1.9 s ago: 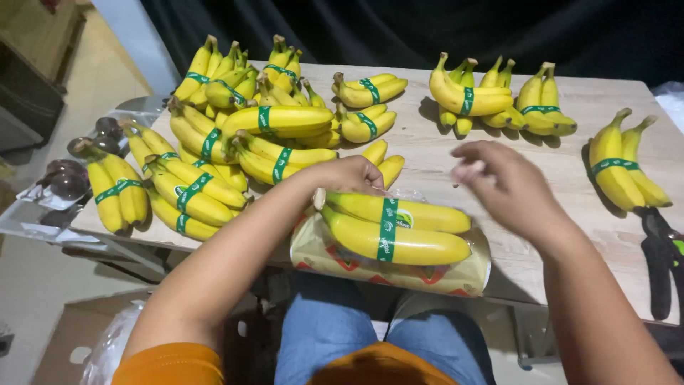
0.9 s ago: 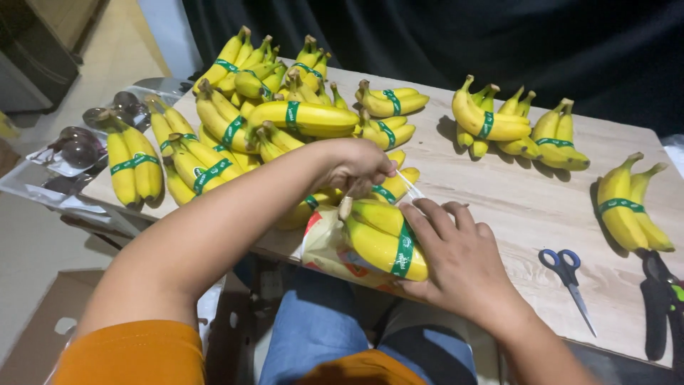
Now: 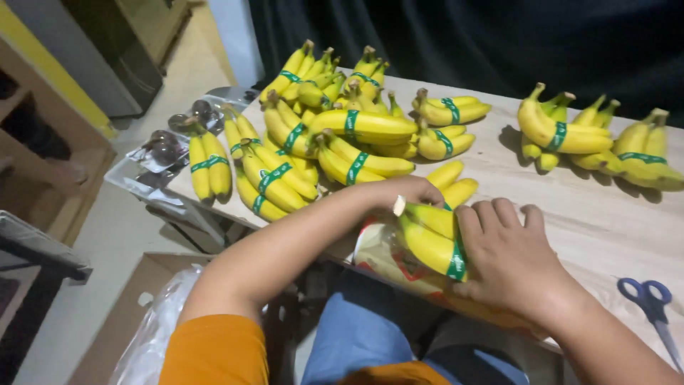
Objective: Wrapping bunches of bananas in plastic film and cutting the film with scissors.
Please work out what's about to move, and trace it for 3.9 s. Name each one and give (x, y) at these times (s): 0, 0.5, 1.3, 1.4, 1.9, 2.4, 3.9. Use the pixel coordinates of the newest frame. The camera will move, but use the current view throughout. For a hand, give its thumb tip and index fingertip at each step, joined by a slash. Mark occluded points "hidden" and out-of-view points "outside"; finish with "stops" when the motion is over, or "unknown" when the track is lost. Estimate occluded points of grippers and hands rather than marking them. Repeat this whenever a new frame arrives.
banana bunch with green band: (438, 241) (445, 247) (463, 233) (469, 236) (502, 275) (506, 306) (506, 380)
Bliss plastic film roll: (417, 276) (417, 276) (439, 276) (429, 276) (448, 261) (475, 267) (506, 292)
left hand: (432, 219)/(438, 219) (428, 236)/(444, 225) (402, 226)/(413, 226) (392, 250)/(407, 214) (422, 267)/(394, 237) (380, 348)/(443, 297) (458, 370)/(479, 329)
right hand: (453, 293)/(466, 221) (450, 295)/(453, 218) (467, 280)/(466, 193) (475, 286)/(469, 197) (514, 333)/(452, 253) (526, 343)/(442, 297) (549, 350)/(551, 267)

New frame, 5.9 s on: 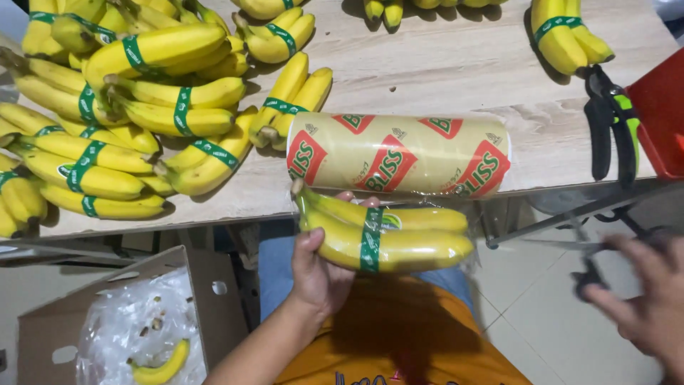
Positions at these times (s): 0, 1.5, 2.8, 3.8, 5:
banana bunch with green band: (383, 235) (382, 297) (351, 291) (349, 312) (271, 312)
blue-handled scissors: (586, 251) (332, 200) (375, 188) (375, 203) (375, 203)
left hand: (323, 232)/(350, 198) (310, 271)/(365, 241) (282, 295)/(325, 240) (281, 322)/(333, 248) (186, 323)/(231, 255)
right hand: (584, 288)/(608, 239) (370, 199)/(335, 191) (410, 205)/(403, 200) (300, 226)/(300, 237) (313, 273)/(332, 280)

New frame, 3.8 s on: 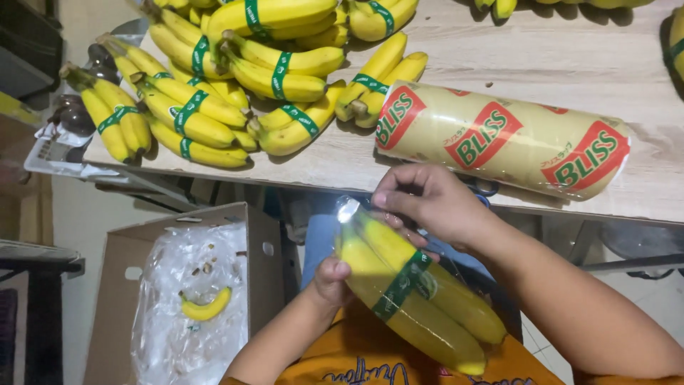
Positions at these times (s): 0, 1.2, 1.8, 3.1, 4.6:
banana bunch with green band: (411, 291) (345, 270) (348, 253) (307, 233) (363, 230)
left hand: (347, 283)/(404, 228) (271, 260)/(318, 209) (281, 241)/(316, 196) (324, 280)/(336, 183) (392, 276)/(386, 212)
right hand: (378, 199)/(376, 210) (384, 246)/(400, 257) (407, 232)/(414, 237) (395, 228)/(385, 214) (383, 228)/(377, 227)

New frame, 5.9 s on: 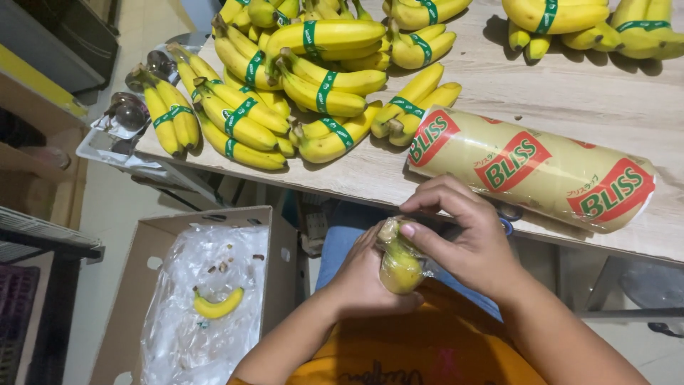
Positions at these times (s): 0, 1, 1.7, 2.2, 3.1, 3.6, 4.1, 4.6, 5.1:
banana bunch with green band: (400, 259) (386, 245) (391, 244) (379, 217) (376, 218) (355, 240) (363, 240) (363, 227) (346, 218)
left hand: (419, 295)/(414, 235) (408, 288)/(392, 211) (409, 282)/(391, 213) (404, 267)/(379, 208) (383, 243)/(366, 203) (392, 279)/(374, 205) (395, 270)/(371, 203) (393, 252)/(360, 194) (370, 229)/(346, 193)
right hand: (404, 225)/(404, 212) (398, 232)/(394, 183) (414, 209)/(405, 213) (360, 245)/(372, 239) (352, 261)/(362, 221) (404, 235)/(403, 232) (401, 236)/(410, 246) (389, 255)/(395, 262) (362, 256)/(356, 241)

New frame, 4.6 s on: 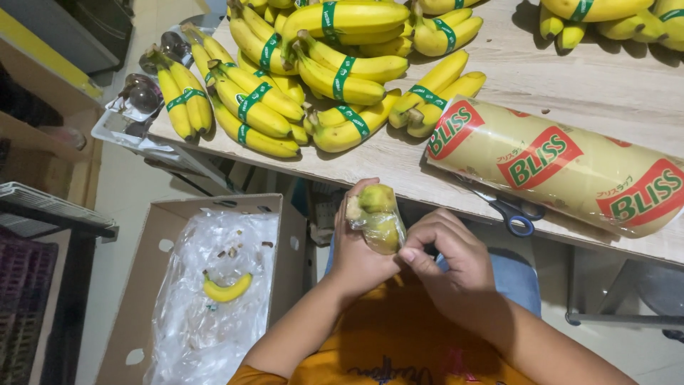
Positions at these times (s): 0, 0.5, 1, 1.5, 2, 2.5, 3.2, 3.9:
banana bunch with green band: (377, 218) (360, 209) (359, 208) (359, 205) (386, 228) (316, 214) (342, 226) (343, 232)
left hand: (408, 246)/(376, 184) (385, 221)/(361, 183) (390, 219)/(364, 178) (408, 239)/(379, 187) (412, 260)/(398, 210) (254, 183)/(319, 168) (287, 190)/(342, 195) (299, 189)/(341, 195)
right hand: (405, 248)/(411, 257) (376, 248)/(371, 233) (350, 308)/(348, 258) (367, 286)/(352, 234) (378, 255)/(377, 190) (407, 247)/(445, 185) (368, 257)/(368, 239) (376, 251)/(374, 249)

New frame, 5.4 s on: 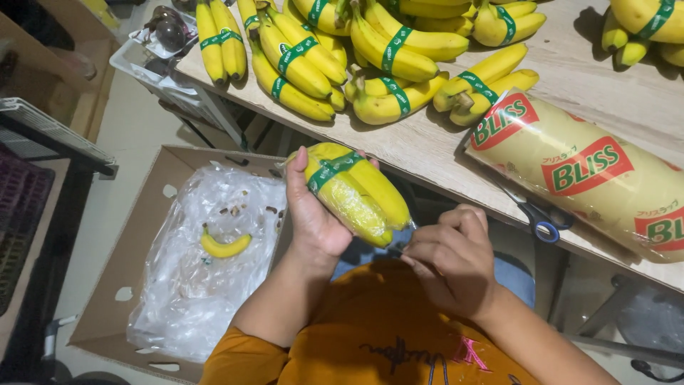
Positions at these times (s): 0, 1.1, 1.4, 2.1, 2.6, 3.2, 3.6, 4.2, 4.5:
banana bunch with green band: (351, 192) (351, 191) (317, 180) (308, 201) (315, 201) (328, 188) (329, 187) (334, 167) (350, 177)
left hand: (304, 150)/(338, 149) (303, 147)/(339, 147) (279, 185)/(291, 121) (284, 241)/(271, 137) (281, 252)/(267, 135) (256, 196)/(307, 107) (244, 171)/(317, 118) (265, 149)/(347, 137) (290, 144)/(357, 156)
right hand: (409, 255)/(407, 253) (417, 227)/(419, 233) (426, 217)/(422, 212) (414, 213)/(415, 218) (403, 211)/(411, 218) (383, 214)/(391, 200) (399, 203)/(402, 182) (389, 204)/(380, 189) (399, 195)/(391, 152)

